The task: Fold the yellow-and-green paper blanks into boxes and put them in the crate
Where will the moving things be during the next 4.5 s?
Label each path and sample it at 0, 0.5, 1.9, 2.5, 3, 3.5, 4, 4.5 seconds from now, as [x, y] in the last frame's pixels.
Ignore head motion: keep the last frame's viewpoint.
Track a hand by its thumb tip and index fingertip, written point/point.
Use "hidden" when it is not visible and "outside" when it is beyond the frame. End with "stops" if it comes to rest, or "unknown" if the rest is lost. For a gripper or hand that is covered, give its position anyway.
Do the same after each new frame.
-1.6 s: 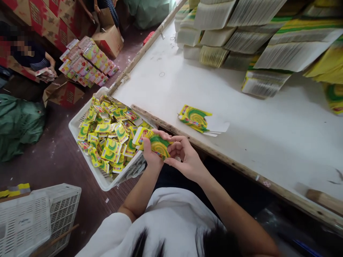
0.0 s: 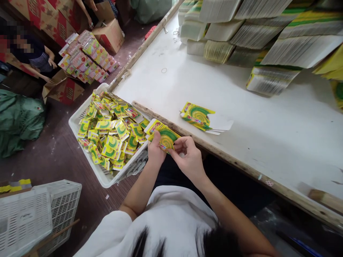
yellow-and-green paper box blank: [163, 135] [164, 138] [163, 139] [162, 138] [157, 141] [174, 142] [183, 143] [186, 150]
left hand: [156, 129]/[164, 128] [159, 132]/[170, 131] [161, 134]/[168, 134] [159, 133]/[166, 130] [147, 136]/[159, 133] [145, 133]/[154, 129] [189, 159]/[179, 137] [186, 161]/[184, 142]
right hand: [168, 149]/[176, 145] [165, 152]/[176, 147] [167, 151]/[176, 151] [169, 153]/[176, 141] [165, 157]/[165, 144] [188, 146]/[182, 146] [189, 147]/[196, 125] [187, 146]/[179, 130]

